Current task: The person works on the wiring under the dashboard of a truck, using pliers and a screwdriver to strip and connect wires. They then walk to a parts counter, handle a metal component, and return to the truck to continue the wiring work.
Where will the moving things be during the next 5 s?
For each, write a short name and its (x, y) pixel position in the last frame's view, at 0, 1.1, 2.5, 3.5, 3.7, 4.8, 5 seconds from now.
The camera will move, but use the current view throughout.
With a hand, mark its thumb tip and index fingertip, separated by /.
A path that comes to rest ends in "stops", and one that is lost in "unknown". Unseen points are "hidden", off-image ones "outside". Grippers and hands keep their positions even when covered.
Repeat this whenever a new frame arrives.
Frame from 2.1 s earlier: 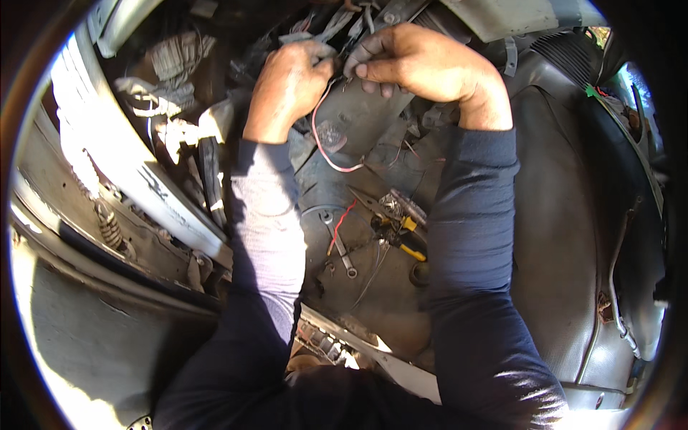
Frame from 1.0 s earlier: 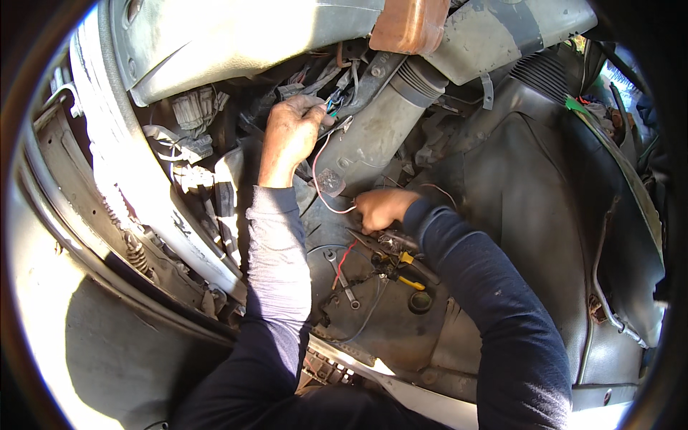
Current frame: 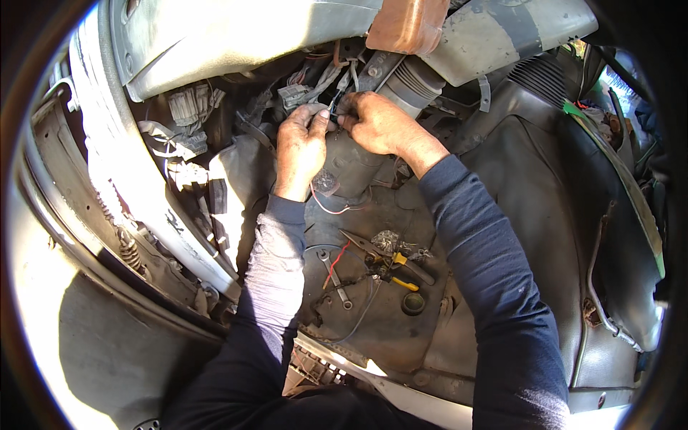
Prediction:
clear-handled circuit tester probe: hidden hidden (412, 149) (426, 227) (428, 239) stops
wiring connector with pink wire: (332, 116) (331, 116) (319, 111) (332, 112) (336, 113) stops
right hand: (342, 118)/(346, 112) (340, 118)/(343, 112) (331, 122)/(334, 119) (385, 212)/(388, 202) (457, 163)/(459, 161) (531, 19)/(509, 3) (529, 21)/(509, 5)

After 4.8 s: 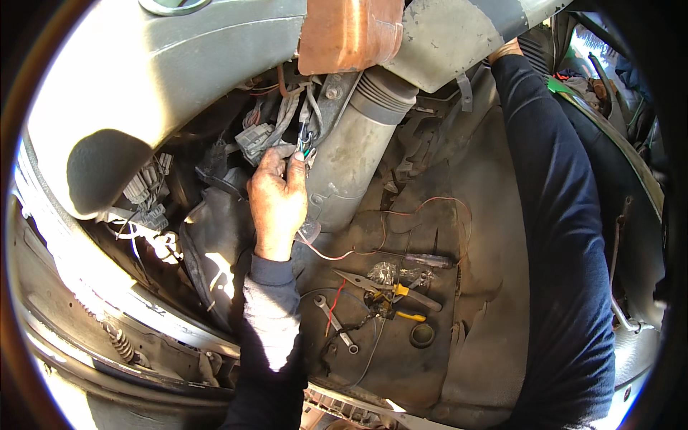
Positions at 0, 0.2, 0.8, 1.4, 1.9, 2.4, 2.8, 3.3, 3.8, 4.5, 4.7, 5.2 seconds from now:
left hand: (299, 156)/(295, 153) (300, 153)/(297, 151) (251, 168)/(252, 152) (186, 212)/(189, 174) outside/(323, 427) outside outside/(369, 422) (499, 418)/(474, 372) (503, 403)/(490, 370) outside outside outside
right hand: outside outside (473, 36)/(458, 39) (488, 244)/(474, 218) (575, 370)/(573, 356) (570, 378)/(567, 370) (539, 392)/(548, 376) (514, 397)/(516, 360) (517, 367)/(526, 341) (504, 378)/(509, 345) unknown

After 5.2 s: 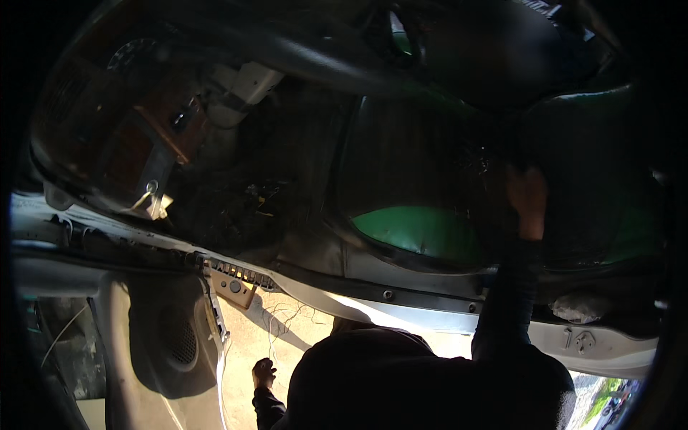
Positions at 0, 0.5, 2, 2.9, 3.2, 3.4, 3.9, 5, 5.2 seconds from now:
black-handled cutting pliers: hidden hidden outside outside outside (245, 429) (146, 365) (75, 261) (67, 255)
left hand: (268, 362)/(268, 359) (313, 409)/(314, 407) outside outside outside outside (136, 401)/(135, 400) (66, 312)/(69, 313) (50, 293)/(52, 293)
right hand: (509, 165)/(521, 170) (635, 304)/(654, 218) outside outside outside outside (143, 374)/(148, 374) (69, 268)/(73, 266) (62, 260)/(64, 259)

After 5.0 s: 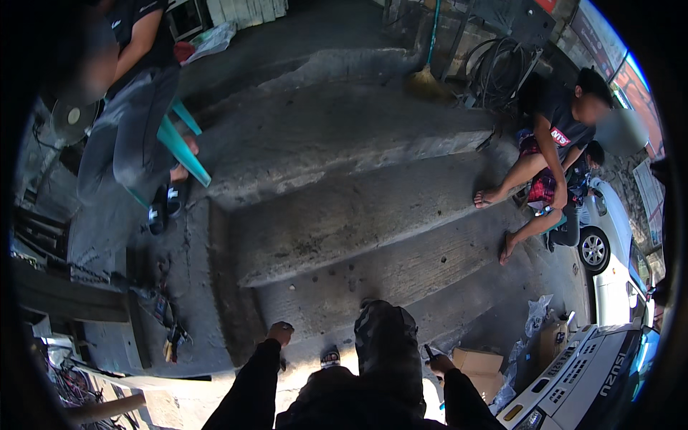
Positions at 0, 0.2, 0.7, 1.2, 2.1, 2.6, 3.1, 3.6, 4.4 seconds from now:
black-handled cutting pliers: (432, 358) (440, 349) (454, 168) (462, 140) outside outside outside outside outside
left hand: (292, 331)/(292, 331) (297, 292)/(297, 290) (267, 265)/(260, 267) unknown
right hand: (424, 363)/(430, 368) (431, 351)/(440, 359) (447, 172)/(452, 177) (464, 144)/(470, 150) outside outside outside outside outside

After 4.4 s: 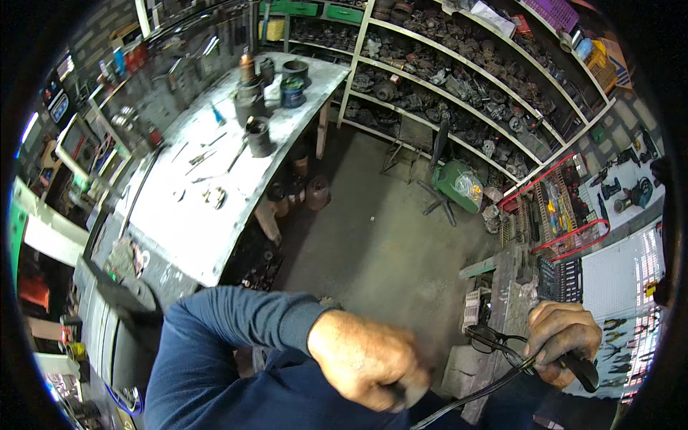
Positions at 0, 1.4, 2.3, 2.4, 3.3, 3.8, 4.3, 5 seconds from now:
black-handled cutting pliers: (575, 363) hidden (299, 81) (294, 79) (194, 34) (167, 39) stops
black-framed eyeglasses: (500, 344) (220, 13) stops
left hand: (400, 408)/(406, 399) (352, 34)/(349, 34) (321, 54)/(318, 59) (313, 50)/(310, 55) (246, 46)/(245, 49) (238, 42)/(238, 47) (236, 31)/(235, 34) (216, 20)/(213, 19)
right hand: (532, 379)/(536, 367) (374, 26)/(369, 24) (305, 81)/(302, 84) (299, 80)/(298, 82) (199, 38)/(191, 36) (165, 46)/(158, 47) (163, 52)/(158, 50) (171, 40)/(166, 42)

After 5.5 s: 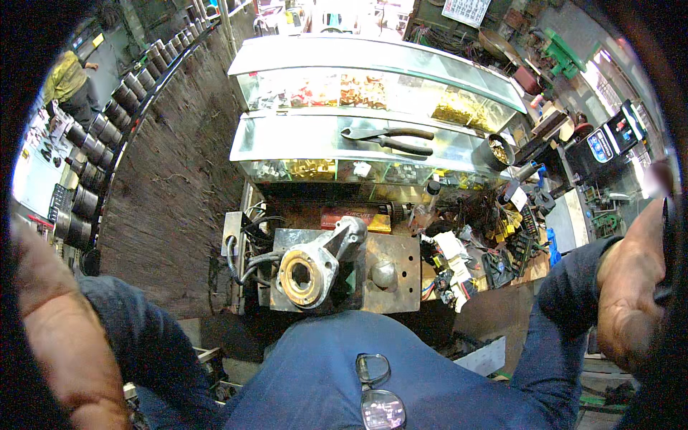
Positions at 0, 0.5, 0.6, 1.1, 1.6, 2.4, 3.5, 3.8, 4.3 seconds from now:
left hand: (148, 160)/(110, 99) outside unknown

